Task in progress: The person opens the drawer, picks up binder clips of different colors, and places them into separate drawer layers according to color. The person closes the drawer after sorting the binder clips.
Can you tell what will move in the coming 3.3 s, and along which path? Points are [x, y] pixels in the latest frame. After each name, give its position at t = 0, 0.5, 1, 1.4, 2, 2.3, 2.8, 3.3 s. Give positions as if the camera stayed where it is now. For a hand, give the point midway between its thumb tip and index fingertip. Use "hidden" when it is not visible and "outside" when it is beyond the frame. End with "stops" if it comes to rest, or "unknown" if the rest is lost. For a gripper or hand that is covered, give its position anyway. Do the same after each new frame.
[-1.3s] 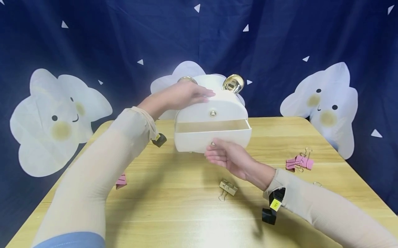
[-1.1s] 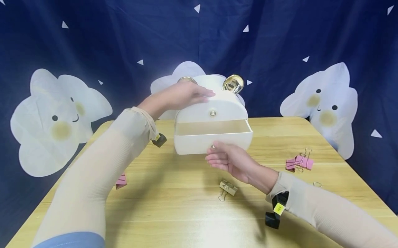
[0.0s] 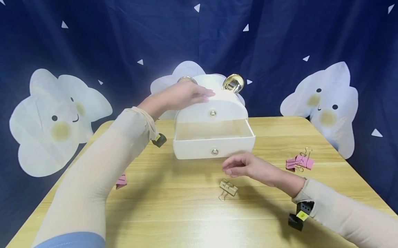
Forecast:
pale yellow binder clip: [228, 188] [228, 188] [226, 195] [225, 189] [223, 160] [226, 137] [222, 127] [221, 132]
right hand: [223, 171] [227, 189] [226, 195] [223, 190] [222, 161] [226, 139] [221, 129] [221, 137]

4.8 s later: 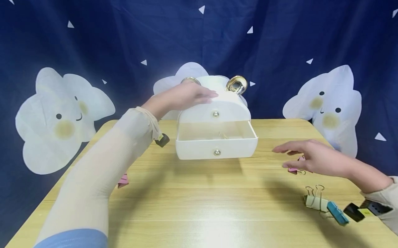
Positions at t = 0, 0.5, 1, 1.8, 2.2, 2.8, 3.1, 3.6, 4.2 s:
pale yellow binder clip: [317, 203] [317, 203] [317, 203] [317, 203] [316, 202] [305, 196] [303, 197] [292, 195] [281, 171]
right hand: [279, 161] [292, 177] [292, 179] [311, 206] [312, 208] [302, 196] [302, 196] [293, 195] [281, 175]

